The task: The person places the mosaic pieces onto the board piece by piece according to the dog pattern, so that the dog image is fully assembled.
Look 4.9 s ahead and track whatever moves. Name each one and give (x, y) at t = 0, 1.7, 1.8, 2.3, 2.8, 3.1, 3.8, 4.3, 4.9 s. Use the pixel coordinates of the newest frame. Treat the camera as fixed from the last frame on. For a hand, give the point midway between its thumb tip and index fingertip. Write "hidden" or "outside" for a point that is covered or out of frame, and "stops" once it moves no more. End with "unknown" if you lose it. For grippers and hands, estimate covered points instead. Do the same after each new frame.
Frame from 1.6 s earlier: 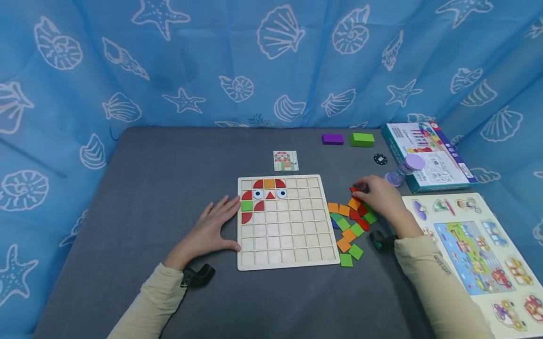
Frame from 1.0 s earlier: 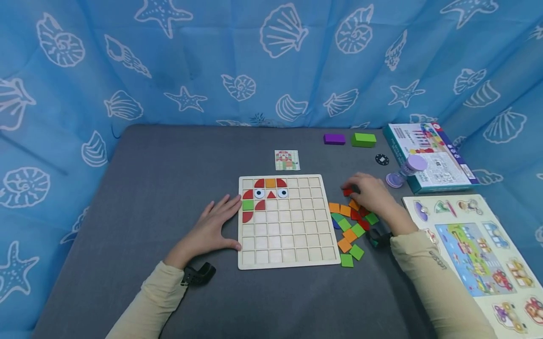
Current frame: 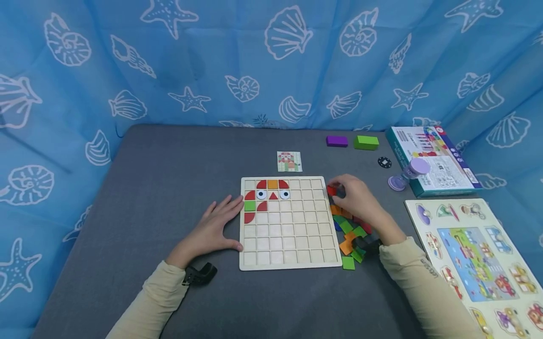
red quarter-circle tile: (332, 191) (262, 216) stops
red quarter-circle tile: hidden hidden hidden (364, 195) (350, 192) (301, 197) (285, 204) stops
right hand: (334, 193) (333, 194) (354, 195) (367, 198) (351, 194) (303, 200) (286, 206) (324, 196) (362, 217)

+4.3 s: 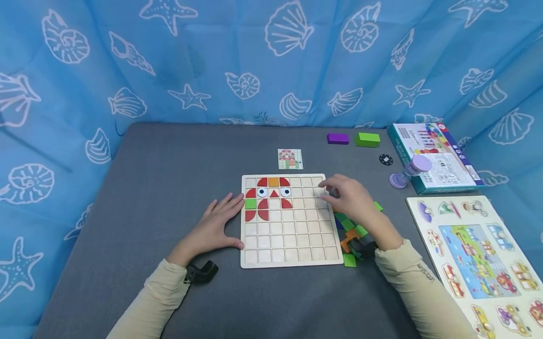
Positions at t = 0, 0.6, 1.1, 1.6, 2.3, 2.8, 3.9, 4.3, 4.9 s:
red quarter-circle tile: (359, 215) (358, 214) (358, 211) (356, 216) (352, 213) (290, 210) (287, 214) stops
orange square tile: (337, 207) (337, 207) (337, 207) (337, 207) (337, 207) (337, 207) (336, 204) (336, 203) (309, 207)
right hand: (325, 194) (363, 215) (359, 215) (361, 216) (351, 217) (294, 213) (337, 206) (341, 205) (313, 210)

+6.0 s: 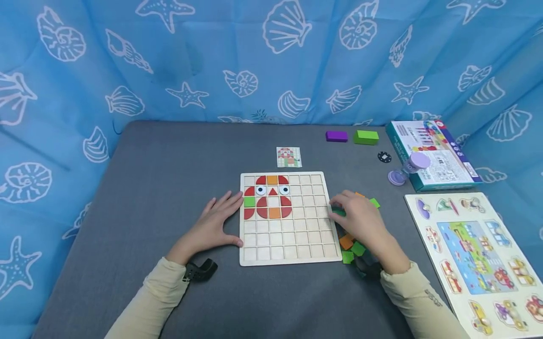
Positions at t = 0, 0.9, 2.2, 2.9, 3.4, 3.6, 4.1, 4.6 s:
light green square tile: hidden (343, 213) (275, 224) stops
light green square tile: (361, 230) (361, 230) (361, 230) (362, 229) (363, 228) (342, 225) (279, 239) (276, 238)
right hand: (333, 212) (349, 217) (284, 226) (362, 229) (365, 230) (345, 228) (283, 241) (288, 239)

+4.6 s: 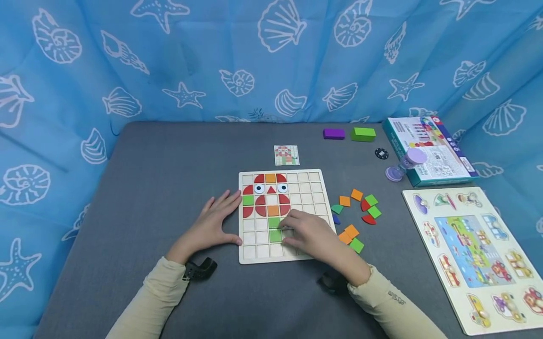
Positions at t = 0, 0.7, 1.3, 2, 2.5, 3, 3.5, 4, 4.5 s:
light green square tile: (356, 245) (355, 244) (354, 242) (278, 249) stops
orange square tile: (351, 231) (351, 231) (351, 231) hidden hidden (351, 231) (351, 228) (298, 220) (286, 222)
right hand: (287, 236) (359, 242) (358, 244) (282, 252) (291, 248) (357, 232) (353, 230) (302, 223) (290, 223)

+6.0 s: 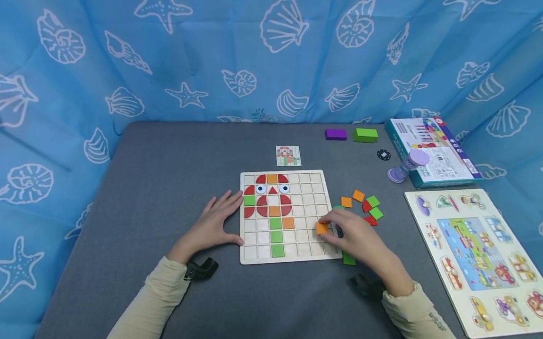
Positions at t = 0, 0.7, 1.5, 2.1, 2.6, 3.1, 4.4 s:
orange square tile: (322, 228) (290, 236) stops
orange square tile: (346, 202) (346, 202) (346, 201) (348, 199) (304, 222) (300, 223) (300, 222)
right hand: (325, 232) (292, 238) (350, 203) (350, 202) (309, 223) (303, 225) (353, 196)

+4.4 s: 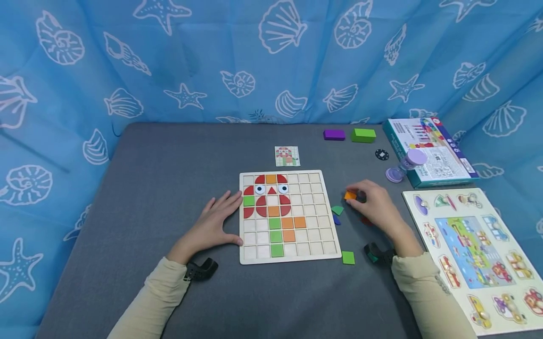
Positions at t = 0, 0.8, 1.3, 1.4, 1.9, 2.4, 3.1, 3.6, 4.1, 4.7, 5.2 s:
orange square tile: (350, 196) (304, 235) stops
dark green quarter-circle tile: (338, 210) (338, 210) (338, 210) (338, 210) (338, 210) (337, 210) (314, 221) stops
light green square tile: (348, 257) (348, 257) (348, 257) (348, 257) (348, 257) (348, 257) (348, 257) (348, 257) (348, 257) (348, 257) (332, 237)
right hand: (351, 196) (303, 238) (303, 236) (308, 232) (345, 211) (342, 210) (317, 223) (314, 224) (339, 218) (353, 259) (336, 240)

